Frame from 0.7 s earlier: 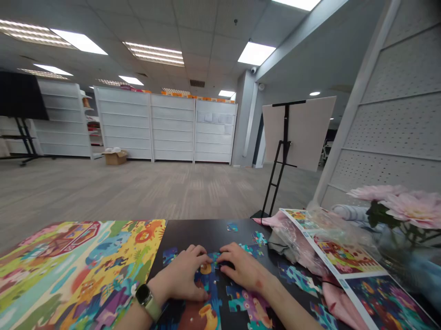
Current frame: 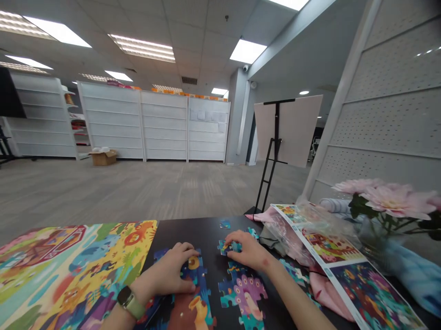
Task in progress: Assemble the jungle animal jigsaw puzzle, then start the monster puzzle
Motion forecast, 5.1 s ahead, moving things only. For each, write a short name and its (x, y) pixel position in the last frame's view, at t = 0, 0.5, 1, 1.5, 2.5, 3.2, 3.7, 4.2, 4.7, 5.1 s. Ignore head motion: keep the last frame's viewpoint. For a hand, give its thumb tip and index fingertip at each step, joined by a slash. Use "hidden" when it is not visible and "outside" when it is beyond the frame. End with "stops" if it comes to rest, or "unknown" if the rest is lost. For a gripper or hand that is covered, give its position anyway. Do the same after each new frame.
dark blue puzzle piece with yellow marks: (226, 247) (228, 269) (231, 265) (234, 262) (226, 262) stops
blue puzzle piece with teal patch: (225, 224) (225, 224) (225, 224) (225, 224) (225, 224) (215, 231) (184, 263) stops
left hand: (191, 292)/(202, 256) (218, 277)/(225, 266) (222, 278)/(227, 269) (222, 272)/(228, 277) (190, 256)/(197, 246) (174, 252)/(182, 248) (181, 275)/(186, 260) (177, 274)/(187, 266) (176, 274)/(186, 272) (176, 270)/(188, 254)
right hand: (230, 255)/(224, 249) (238, 276)/(232, 262) (238, 274)/(232, 259) (237, 274)/(232, 259) (232, 229)/(231, 225) (219, 239)/(213, 231) (207, 260)/(192, 254) (202, 270)/(193, 270) (199, 274)/(192, 270) (199, 275)/(195, 271)

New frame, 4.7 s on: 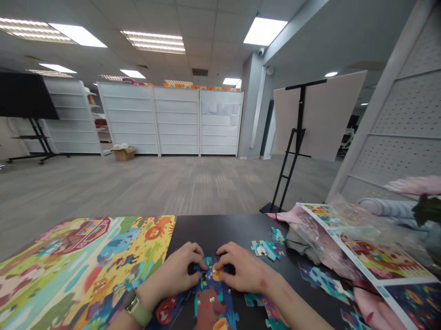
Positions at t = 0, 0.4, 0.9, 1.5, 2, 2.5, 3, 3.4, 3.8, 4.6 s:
blue puzzle piece with teal patch: (207, 264) (204, 262) (202, 261) (203, 265) (204, 267) (205, 267) (202, 267) (202, 267) (203, 263) (237, 245)
navy puzzle piece with small plants: (186, 256) (186, 256) (186, 256) (186, 256) (186, 256) (186, 256) (186, 256) (184, 251) (184, 254) (195, 274)
left hand: (197, 275)/(207, 274) (197, 272)/(208, 255) (203, 259)/(200, 254) (197, 265)/(199, 263) (204, 271)/(211, 265) (205, 271)/(212, 266) (186, 237)/(194, 232) (182, 262)/(190, 237) (184, 262)/(194, 239) (198, 267)/(207, 255)
right hand: (222, 277)/(214, 272) (221, 279)/(217, 274) (222, 280)/(217, 275) (222, 279)/(218, 274) (222, 278)/(217, 273) (222, 278)/(217, 274) (222, 279)/(218, 274) (207, 278)/(199, 264) (208, 278)/(199, 259) (239, 238)/(237, 236)

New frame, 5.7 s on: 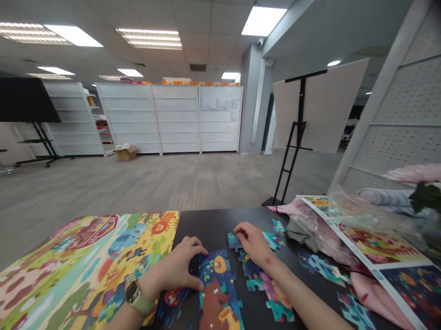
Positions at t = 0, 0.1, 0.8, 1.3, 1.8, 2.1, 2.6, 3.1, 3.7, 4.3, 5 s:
blue puzzle piece with teal patch: (235, 240) (234, 243) (219, 254) (200, 239) (197, 251) (200, 252) (198, 254) (198, 254) (198, 255) (196, 256) (199, 273)
left hand: (201, 293)/(209, 256) (203, 293)/(211, 256) (218, 259)/(219, 243) (201, 242)/(198, 232) (195, 249)/(195, 243) (197, 250)/(197, 246) (195, 252)/(194, 250) (195, 256)/(197, 245) (194, 257)/(195, 247) (193, 261)/(203, 242) (192, 269)/(200, 257)
right hand: (240, 234)/(234, 235) (239, 236)/(234, 235) (223, 245)/(225, 242) (230, 247)/(225, 252) (231, 249)/(226, 253) (232, 249)/(226, 253) (231, 250)/(225, 253) (229, 257)/(223, 254) (230, 274)/(209, 257) (229, 276)/(210, 257) (230, 273)/(213, 254)

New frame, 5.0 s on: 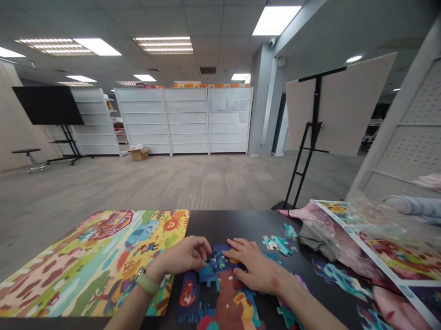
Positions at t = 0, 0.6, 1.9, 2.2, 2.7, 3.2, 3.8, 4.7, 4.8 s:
blue puzzle piece with teal patch: (209, 272) (210, 265) (209, 267) (206, 251) (196, 248) (189, 259) (198, 240) stops
puzzle section with red animal: (188, 291) (188, 291) (188, 291) (188, 291) (188, 291) (188, 291) (188, 291) (206, 278) (210, 276)
left hand: (202, 267)/(210, 256) (211, 282)/(216, 260) (210, 263)/(214, 256) (209, 246)/(209, 240) (199, 241)/(197, 237) (198, 246)/(196, 245) (196, 268)/(200, 247) (197, 304)/(213, 266) (202, 301)/(217, 269)
right hand: (240, 275)/(222, 254) (242, 273)/(224, 252) (241, 271)/(225, 252) (234, 277)/(223, 271) (235, 276)/(226, 268) (235, 275)/(227, 268) (235, 277)/(226, 268) (225, 275)/(220, 262) (233, 255)/(223, 255)

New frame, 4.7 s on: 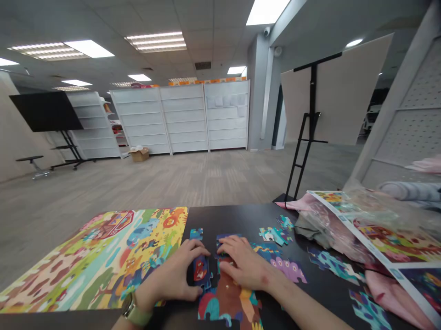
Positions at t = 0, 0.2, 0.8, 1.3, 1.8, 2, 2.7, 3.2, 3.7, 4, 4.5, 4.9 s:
left hand: (195, 294)/(210, 258) (200, 291)/(214, 261) (203, 291)/(213, 275) (209, 294)/(213, 270) (207, 297)/(215, 256) (206, 298)/(216, 256) (205, 288)/(216, 264) (208, 277)/(216, 279) (193, 244)/(196, 248) (191, 245)/(198, 227) (193, 244)/(202, 230) (196, 238)/(201, 229)
right hand: (222, 266)/(217, 255) (229, 247)/(220, 248) (230, 266)/(221, 253) (229, 267)/(220, 254) (228, 268)/(219, 259) (228, 268)/(218, 260) (228, 269)/(220, 260) (228, 269)/(220, 260) (225, 256)/(221, 249) (244, 225)/(238, 228) (239, 231)/(234, 233) (242, 230)/(236, 231)

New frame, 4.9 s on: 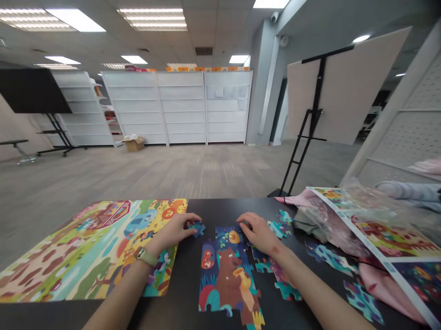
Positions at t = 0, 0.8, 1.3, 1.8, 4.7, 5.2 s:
blue puzzle piece with teal patch: (198, 229) (202, 235) (202, 250) (232, 325) hidden hidden
turquoise leafy puzzle piece: (279, 230) hidden hidden hidden (268, 242) (236, 244)
left hand: (197, 230)/(201, 221) (205, 229)/(205, 229) (212, 244)/(209, 240) (243, 321)/(241, 310) unknown
right hand: (243, 222)/(237, 224) (261, 215)/(248, 211) (254, 219)/(243, 217) (250, 220)/(241, 218) (275, 255)/(262, 229) (274, 271)/(267, 243)

